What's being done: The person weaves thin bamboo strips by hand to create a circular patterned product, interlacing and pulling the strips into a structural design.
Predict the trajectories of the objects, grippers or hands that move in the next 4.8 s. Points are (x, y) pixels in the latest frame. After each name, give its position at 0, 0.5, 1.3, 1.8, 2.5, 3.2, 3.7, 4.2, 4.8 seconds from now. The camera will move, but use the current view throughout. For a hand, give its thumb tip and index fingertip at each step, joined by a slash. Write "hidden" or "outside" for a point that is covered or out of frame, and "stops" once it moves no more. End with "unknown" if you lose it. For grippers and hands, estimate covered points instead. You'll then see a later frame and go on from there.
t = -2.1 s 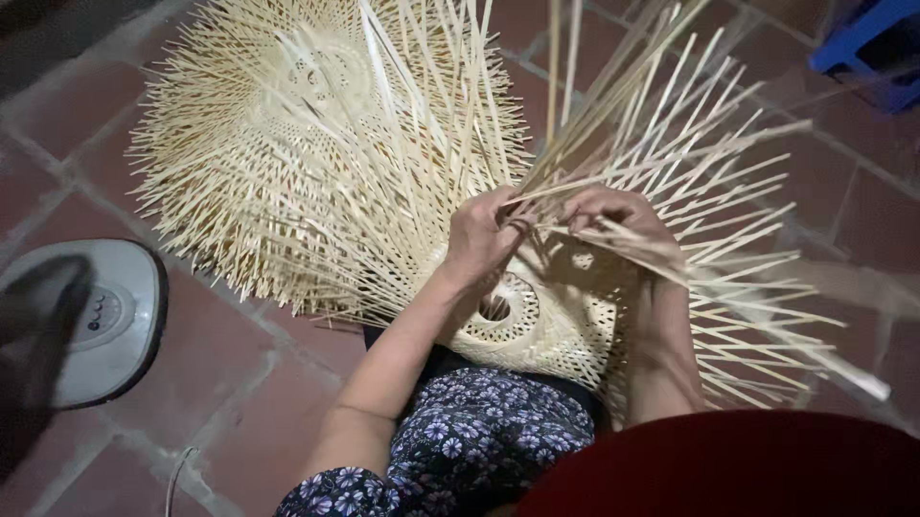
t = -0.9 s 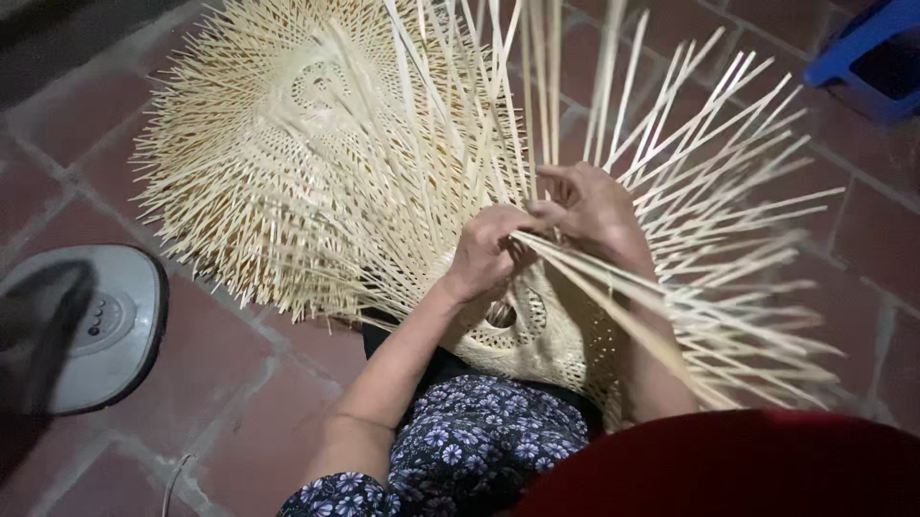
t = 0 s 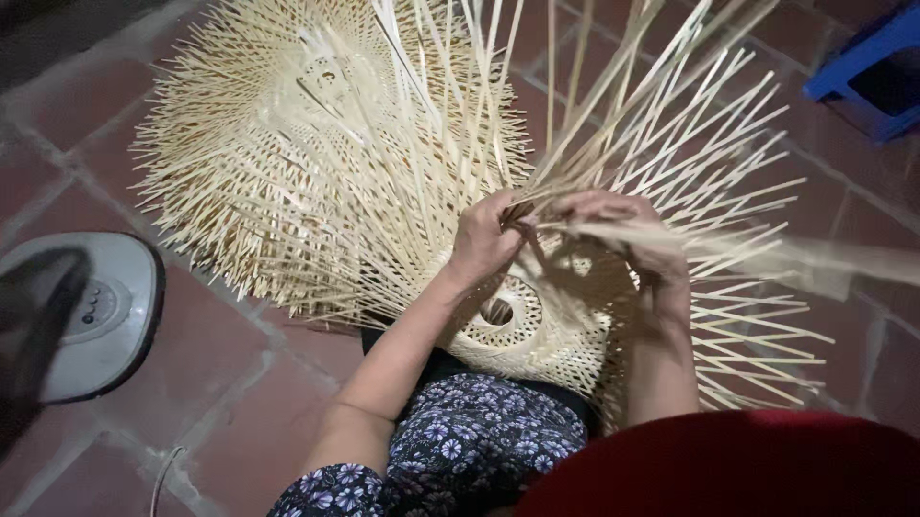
partly woven circular bamboo piece with long loose strips: (542, 299) (545, 296) (544, 297) (550, 298) (517, 264) (455, 150) (482, 172) (528, 252) (571, 305)
left hand: (533, 213)/(527, 208) (526, 227)/(533, 208) (546, 240)/(541, 230) (542, 227)/(544, 224) (530, 215)/(518, 186) (509, 190)/(504, 158) (511, 194)/(515, 175) (514, 174)/(512, 164) (552, 239)/(554, 218)
right hand: (588, 223)/(578, 217) (562, 193)/(562, 171) (546, 213)/(548, 203) (569, 178)/(577, 173) (566, 165)/(567, 158) (505, 143)/(509, 136) (508, 120)/(515, 114) (582, 177)/(569, 170) (609, 220)/(604, 207)

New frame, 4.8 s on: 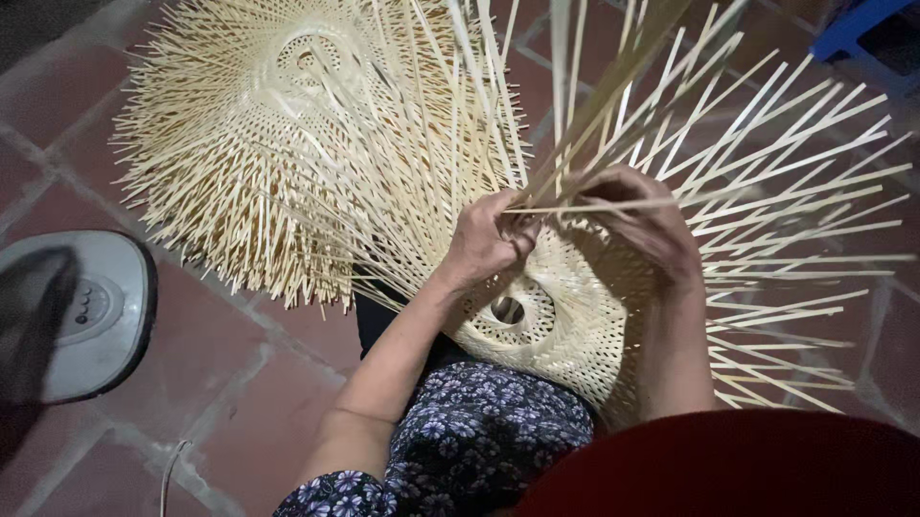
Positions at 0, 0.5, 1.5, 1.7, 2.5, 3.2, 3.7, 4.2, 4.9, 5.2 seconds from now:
partly woven circular bamboo piece with long loose strips: (551, 297) (552, 295) (549, 286) (553, 289) (553, 294) (547, 290) (554, 288) (641, 63) (554, 272) (547, 278)
left hand: (530, 230)/(533, 207) (549, 239)/(542, 214) (540, 209)/(529, 202) (543, 225)/(537, 214) (553, 228)/(549, 222) (539, 205)/(532, 196) (510, 189)/(484, 159) outside (548, 231)/(536, 197) (557, 237)/(556, 201)
right hand: (586, 209)/(582, 195) (570, 175)/(569, 166) (585, 199)/(574, 173) (568, 171)/(571, 145) (527, 198)/(547, 182) (603, 222)/(567, 210) (582, 161)/(581, 152) (783, 29)/(795, 5) (599, 194)/(604, 170) (604, 196)/(608, 182)

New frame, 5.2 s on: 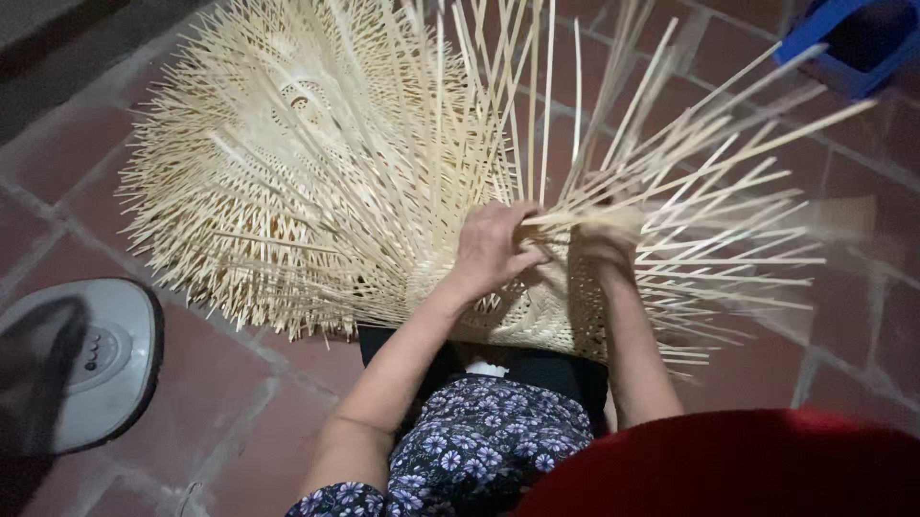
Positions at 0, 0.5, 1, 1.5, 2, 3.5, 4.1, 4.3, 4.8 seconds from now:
partly woven circular bamboo piece with long loose strips: (536, 287) (531, 295) (527, 294) stops
left hand: (542, 246)/(537, 211) (541, 244)/(535, 236) (519, 243)/(531, 229) (531, 249)/(534, 235) (521, 230)/(522, 229) (516, 239)/(515, 224) (515, 258)/(528, 226) (514, 236)/(517, 230) (518, 238)/(517, 232)
right hand: (586, 203)/(588, 190) (539, 225)/(550, 210) (564, 206)/(579, 186) (562, 210)/(564, 201) (571, 213)/(572, 208) (566, 212)/(576, 203) (559, 212)/(570, 198) (566, 218)/(569, 209) (547, 241)/(546, 233)

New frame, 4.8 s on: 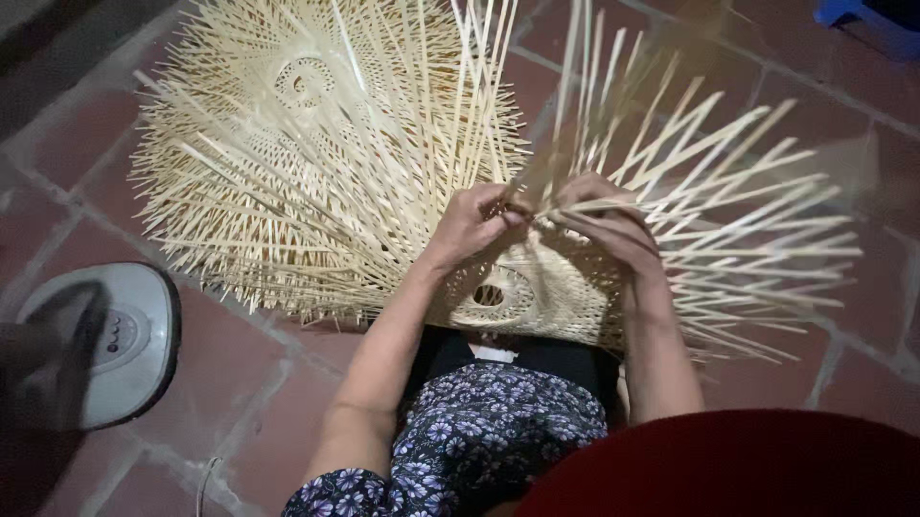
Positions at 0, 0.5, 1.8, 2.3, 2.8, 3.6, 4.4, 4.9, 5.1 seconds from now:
left hand: (526, 219)/(524, 213) (520, 226)/(525, 206) (531, 221)/(533, 218) (527, 212)/(527, 208) (525, 217)/(540, 213) (522, 220)/(525, 200) (528, 218)/(529, 215) (520, 218)/(520, 208) (512, 209)/(508, 186)
right hand: (555, 222)/(555, 213) (561, 178)/(578, 145) (526, 204)/(530, 194) (567, 222)/(564, 209) (532, 214)/(535, 206) (551, 171)/(556, 150) (528, 206)/(529, 197) (558, 174)/(570, 144) (561, 173)/(563, 155)

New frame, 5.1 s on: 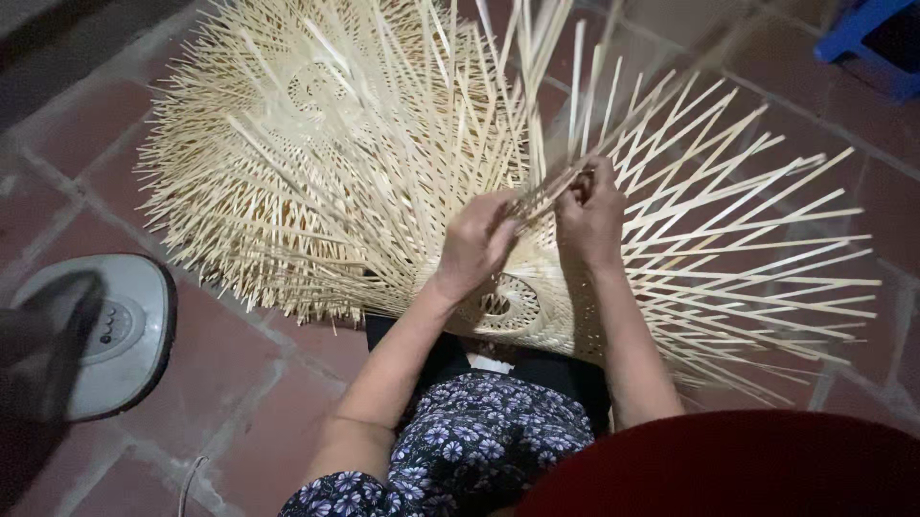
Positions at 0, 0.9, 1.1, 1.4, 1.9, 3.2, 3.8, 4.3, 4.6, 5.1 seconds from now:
left hand: (518, 216)/(516, 193) (527, 231)/(519, 216) (543, 232)/(538, 225) (530, 213)/(524, 210) (531, 226)/(520, 222) (535, 229)/(534, 209) (535, 222)/(532, 218) (534, 212)/(527, 202) (527, 221)/(525, 219) (534, 221)/(527, 213)
right hand: (567, 184)/(571, 167) (557, 197)/(563, 187) (532, 211)/(553, 198) (609, 230)/(579, 214) (574, 184)/(569, 193) (577, 181)/(580, 152) (543, 201)/(545, 187) (582, 229)/(566, 213) (561, 171)/(559, 159) (533, 185)/(532, 185)

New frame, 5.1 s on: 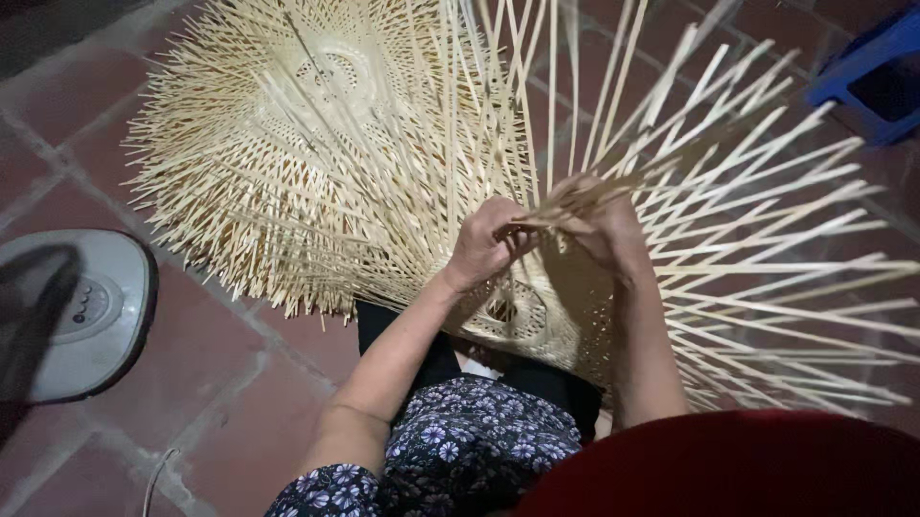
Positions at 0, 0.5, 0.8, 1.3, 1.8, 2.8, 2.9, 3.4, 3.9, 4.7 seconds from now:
left hand: (544, 234)/(538, 226) (537, 231)/(536, 232) (532, 223)/(528, 213) (522, 220)/(495, 196) (543, 236)/(530, 211) (539, 232)/(534, 224) (538, 233)/(535, 218) (538, 246)/(533, 212) (545, 237)/(535, 210) (539, 241)/(534, 233)
right hand: (548, 199)/(546, 199) (544, 220)/(545, 212) (569, 215)/(560, 198) (572, 194)/(569, 192) (572, 199)/(574, 190) (625, 269)/(588, 238) (600, 252)/(582, 229) (630, 263)/(594, 249) (630, 295)/(603, 281) (577, 194)/(581, 183)

